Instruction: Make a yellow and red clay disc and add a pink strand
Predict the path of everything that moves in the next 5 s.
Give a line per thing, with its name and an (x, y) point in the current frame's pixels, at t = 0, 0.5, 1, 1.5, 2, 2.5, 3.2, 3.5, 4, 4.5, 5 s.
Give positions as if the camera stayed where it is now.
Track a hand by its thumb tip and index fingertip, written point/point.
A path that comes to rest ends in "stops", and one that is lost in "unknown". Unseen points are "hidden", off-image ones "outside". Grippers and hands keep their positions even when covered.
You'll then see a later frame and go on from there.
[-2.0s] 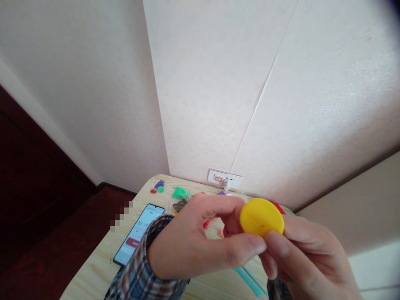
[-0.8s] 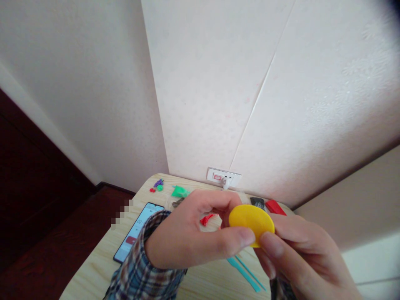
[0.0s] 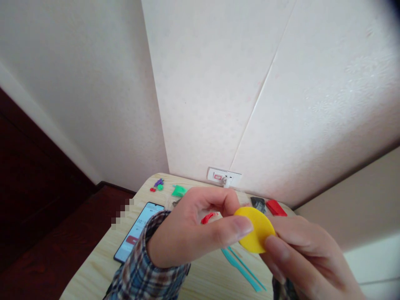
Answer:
yellow clay disc: (255, 230) (258, 224) (260, 224) (257, 220) (263, 228) (265, 221) (258, 232) (249, 232) (255, 223) (264, 220) (258, 221)
left hand: (255, 222)/(226, 231) (260, 237)/(238, 247) (259, 227)/(238, 239) (263, 238)/(250, 251) (259, 229)/(234, 246) (260, 227)/(250, 245) (262, 223)/(244, 251) (254, 210)/(234, 240) (272, 228)/(245, 251) (267, 213)/(242, 250) (259, 218)/(241, 244)
right hand: (256, 237)/(267, 276) (275, 230)/(291, 278) (268, 227)/(278, 280) (269, 227)/(277, 280) (268, 233)/(274, 277) (271, 229)/(268, 267) (266, 223)/(271, 269) (250, 237)/(258, 278) (269, 228)/(263, 271) (277, 224)/(272, 272) (265, 230)/(263, 276)

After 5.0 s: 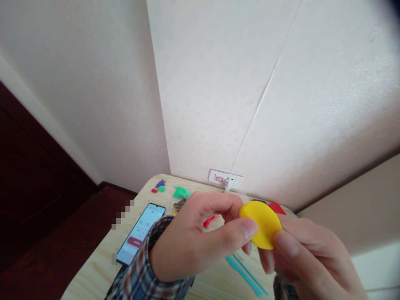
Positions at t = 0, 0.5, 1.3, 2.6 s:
left hand: (262, 222)/(244, 247) (266, 238)/(252, 259) (267, 236)/(259, 259) (262, 228)/(250, 249)
right hand: (268, 235)/(266, 281) (274, 234)/(272, 281) (274, 233)/(269, 274) (270, 227)/(264, 266)

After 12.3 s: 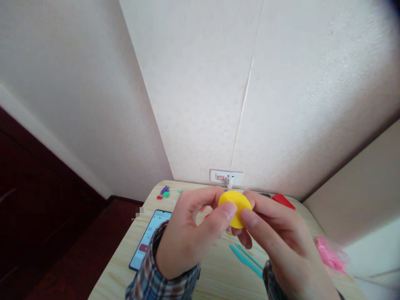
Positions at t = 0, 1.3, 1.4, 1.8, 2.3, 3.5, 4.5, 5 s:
yellow clay disc: (235, 209) (236, 222) (239, 222) (238, 219) (251, 202) (250, 222) (252, 221) (252, 219)
left hand: (238, 201)/(235, 229) (246, 208)/(233, 238) (246, 208)/(234, 236) (239, 201)/(231, 228) (233, 192)/(227, 233) (255, 212)/(242, 246) (255, 216)/(233, 245) (255, 216)/(234, 246)
right hand: (234, 210)/(220, 224) (238, 224)/(226, 236) (244, 221)/(230, 233) (242, 216)/(234, 187) (251, 212)/(243, 215) (248, 230)/(233, 209) (244, 226)/(244, 267) (245, 224)/(242, 264)

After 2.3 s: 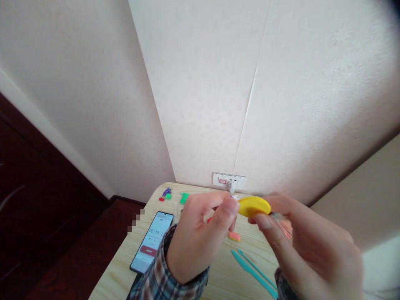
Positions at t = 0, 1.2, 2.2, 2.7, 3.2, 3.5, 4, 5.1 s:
yellow clay disc: (253, 207) (252, 226) (254, 225) (254, 223) (252, 232) (253, 235) (252, 239) (243, 220)
left hand: (236, 196)/(229, 237) (258, 216)/(244, 250) (257, 220)/(235, 248) (257, 220)/(236, 249) (254, 221)/(239, 252) (256, 221)/(235, 254) (255, 223)/(235, 255) (242, 211)/(230, 236)
right hand: (253, 216)/(245, 219) (250, 234)/(235, 213) (246, 230)/(245, 270) (247, 227)/(244, 267) (256, 230)/(242, 225) (256, 231)/(241, 238) (253, 221)/(253, 268) (250, 219)/(254, 263)

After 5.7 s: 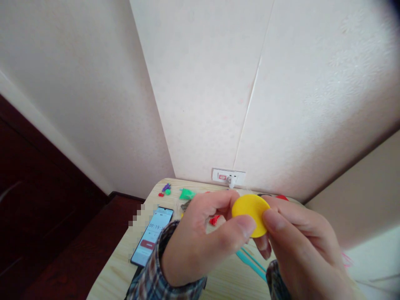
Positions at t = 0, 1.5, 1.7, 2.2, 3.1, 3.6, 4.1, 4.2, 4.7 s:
yellow clay disc: (251, 215) (248, 223) (251, 223) (250, 224) (247, 225) (254, 231) (252, 224) (251, 226) (253, 221)
left hand: (268, 221)/(254, 243) (256, 221)/(247, 243) (259, 223)/(245, 247) (257, 218)/(244, 245) (249, 209)/(234, 237) (255, 217)/(233, 241) (249, 208)/(232, 235) (250, 213)/(232, 237) (252, 210)/(243, 242)
right hand: (262, 212)/(256, 251) (255, 221)/(240, 224) (252, 224)/(240, 216) (251, 221)/(237, 220) (243, 229)/(231, 219) (242, 217)/(249, 255) (245, 222)/(238, 241) (248, 217)/(245, 247) (260, 213)/(250, 247)

